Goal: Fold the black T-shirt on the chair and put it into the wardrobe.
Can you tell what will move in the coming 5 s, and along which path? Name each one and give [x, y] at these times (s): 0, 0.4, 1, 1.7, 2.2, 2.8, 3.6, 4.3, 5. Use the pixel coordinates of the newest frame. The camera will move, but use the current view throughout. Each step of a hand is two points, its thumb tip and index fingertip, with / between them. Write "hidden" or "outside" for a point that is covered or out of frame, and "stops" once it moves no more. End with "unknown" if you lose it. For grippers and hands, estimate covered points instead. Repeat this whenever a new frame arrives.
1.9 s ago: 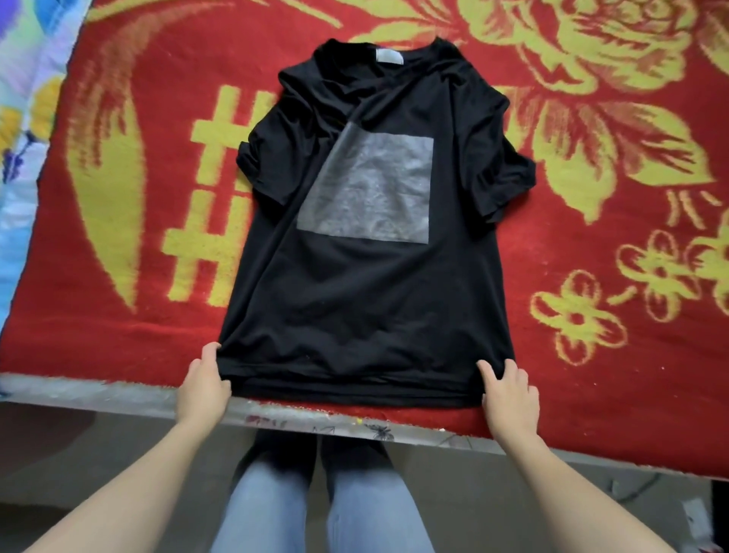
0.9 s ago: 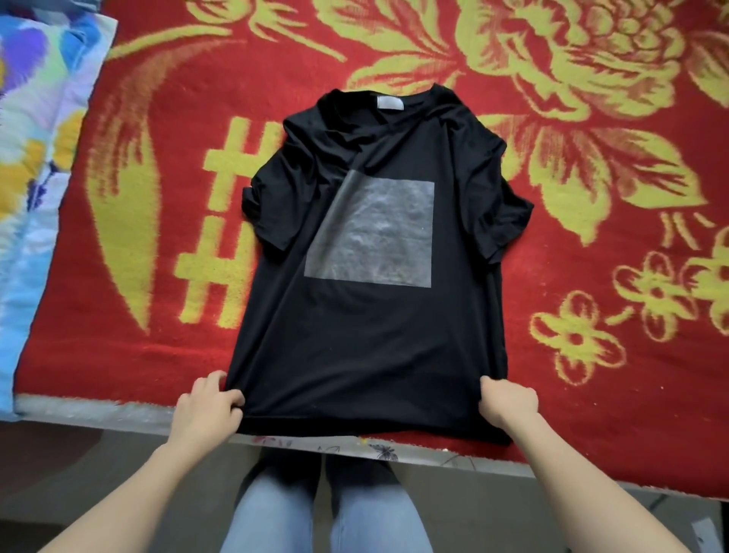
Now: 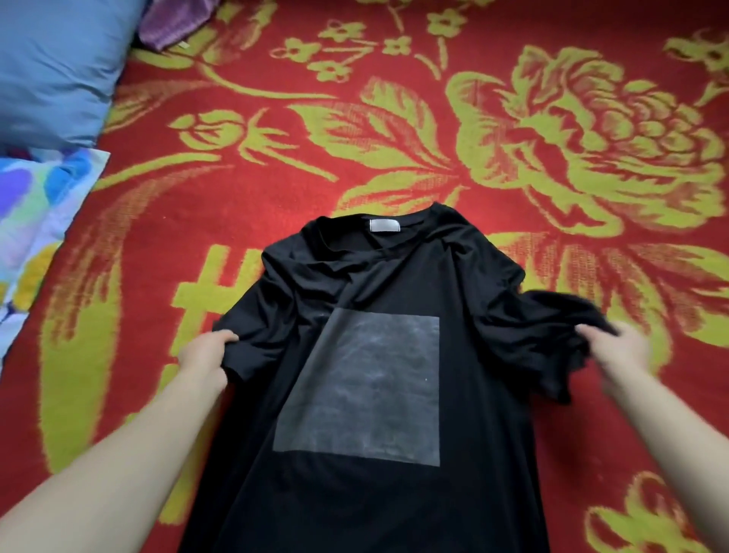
black T-shirt with gray square print: [370, 405] [373, 403] [376, 374] [370, 367] [376, 371] [373, 386] [349, 386] [363, 398] [369, 400]
left hand: [237, 339]/[234, 332] [157, 300]/[117, 285] [271, 239]/[267, 224] [297, 198]/[300, 204] [178, 298]/[172, 300] [146, 306]/[141, 311] [133, 277]/[116, 261] [266, 368]/[282, 333] [284, 374]/[301, 326]
right hand: [573, 328]/[582, 326] [547, 324]/[578, 292] [380, 340]/[391, 313] [358, 322]/[374, 291] [360, 318]/[376, 297] [265, 359]/[279, 337] [258, 348]/[275, 319] [418, 384]/[438, 354] [593, 327]/[604, 329]

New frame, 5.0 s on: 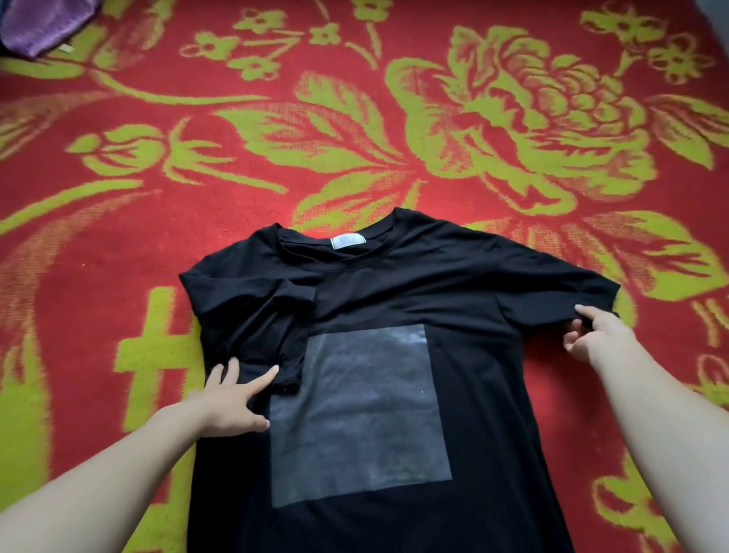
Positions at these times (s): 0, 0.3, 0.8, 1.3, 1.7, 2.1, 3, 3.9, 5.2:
black T-shirt with gray square print: [364, 422] [364, 421] [361, 419] [353, 384] [351, 376] [350, 376] [364, 455] [364, 528] outside
left hand: [268, 420]/[277, 360] [269, 419]/[277, 360] [271, 419]/[278, 364] [198, 266]/[182, 247] [246, 263]/[236, 245] [227, 273]/[232, 269] [245, 405]/[232, 398] [156, 462]/[147, 456] outside
right hand: [569, 306]/[581, 307] [529, 273]/[538, 263] [435, 330]/[437, 297] [447, 233]/[455, 210] [423, 228]/[438, 210] [441, 225]/[442, 222] [494, 366]/[489, 351] [555, 421]/[563, 395] outside

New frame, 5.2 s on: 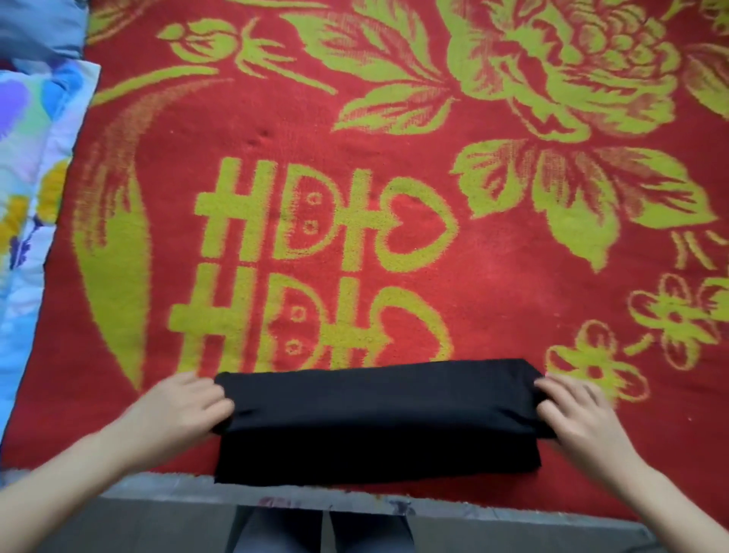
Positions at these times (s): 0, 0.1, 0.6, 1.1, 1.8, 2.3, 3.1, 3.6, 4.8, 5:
black T-shirt with gray square print: [378, 420] [378, 432] [383, 442] [321, 456] [295, 429] [287, 434] outside hidden hidden hidden
left hand: [224, 402]/[218, 409] [219, 461]/[230, 460] [249, 512]/[252, 456] [245, 476]/[240, 427] [248, 535]/[272, 455] [259, 531]/[278, 447] outside unknown
right hand: [545, 418]/[545, 407] [535, 483]/[536, 454] [498, 430]/[537, 418] [380, 442]/[396, 447] [351, 525]/[324, 472] [348, 461]/[327, 434] outside unknown

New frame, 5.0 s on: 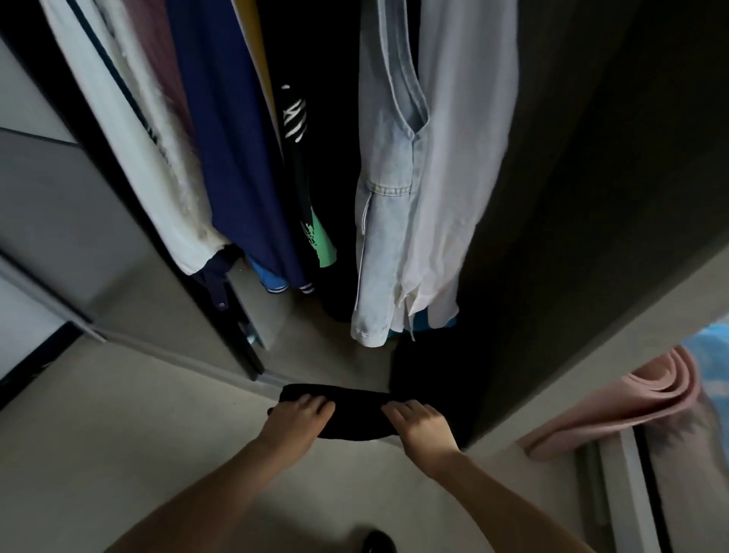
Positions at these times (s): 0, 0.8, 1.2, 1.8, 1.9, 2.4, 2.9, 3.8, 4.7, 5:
black T-shirt with gray square print: [347, 413] [359, 340] [364, 336] [377, 322] [377, 322] [377, 322] [377, 322] hidden hidden hidden
left hand: [285, 470]/[314, 429] [344, 360]/[349, 338] [351, 360]/[350, 342] [354, 351]/[352, 337] [350, 353]/[348, 341] [328, 370]/[331, 354] [316, 368]/[324, 351] outside/[555, 550] unknown
right hand: [412, 473]/[390, 435] [375, 361]/[372, 342] [359, 365]/[363, 350] [363, 358]/[369, 342] [360, 372]/[363, 355] [352, 381]/[350, 363] [349, 405]/[348, 378] outside unknown

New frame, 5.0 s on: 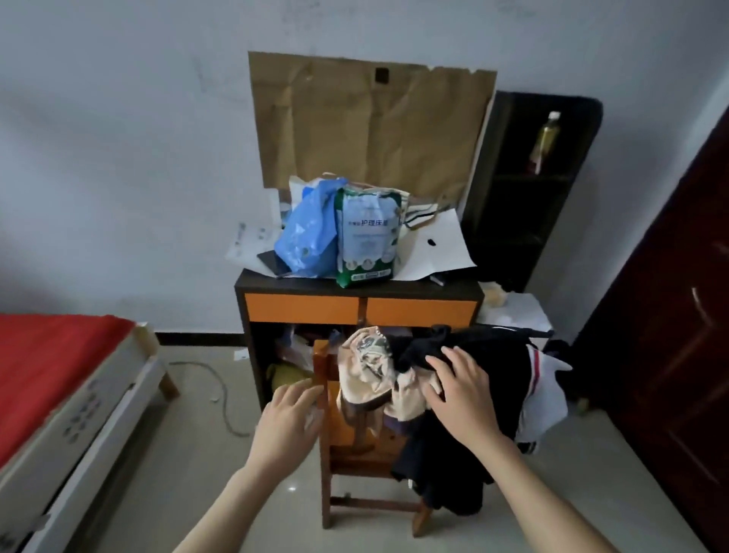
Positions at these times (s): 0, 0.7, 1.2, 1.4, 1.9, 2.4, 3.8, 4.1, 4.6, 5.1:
plain black T-shirt: [444, 416] [467, 387] [480, 351] [478, 322] [365, 251] [26, 371] outside outside outside outside
left hand: [322, 404]/[321, 379] [422, 369]/[400, 335] [427, 333]/[399, 289] [424, 321]/[391, 273] [291, 292]/[232, 245] outside unknown
right hand: [425, 385]/[428, 358] [487, 319]/[479, 320] [500, 223]/[491, 242] [505, 161]/[492, 180] outside/[325, 26] outside outside outside outside outside

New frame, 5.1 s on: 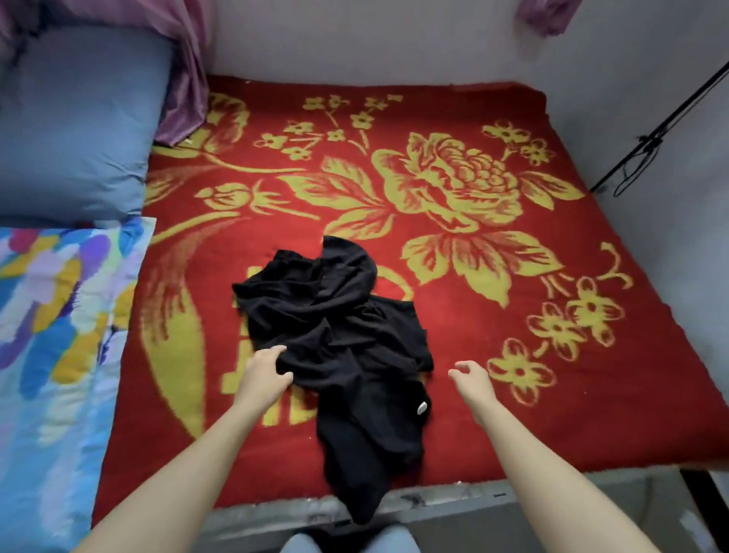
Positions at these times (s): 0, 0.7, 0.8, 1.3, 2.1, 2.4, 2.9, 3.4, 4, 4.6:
plain black T-shirt: [342, 348] [342, 348] [342, 348] [379, 352] [584, 328] [568, 346] [459, 310] [373, 360] [366, 407] [354, 282]
left hand: [288, 374]/[282, 347] [328, 441]/[324, 421] [330, 441]/[326, 423] [372, 398]/[370, 385] [609, 280]/[636, 195] [548, 331]/[571, 285] [420, 235]/[430, 215] [302, 277]/[317, 269] [288, 357]/[288, 377] [289, 179]/[247, 155]
right hand: [450, 374]/[453, 366] [405, 450]/[413, 433] [401, 453]/[405, 445] [480, 402]/[498, 399] outside outside outside [576, 196]/[587, 185] [480, 354]/[479, 357] [408, 164]/[423, 135]

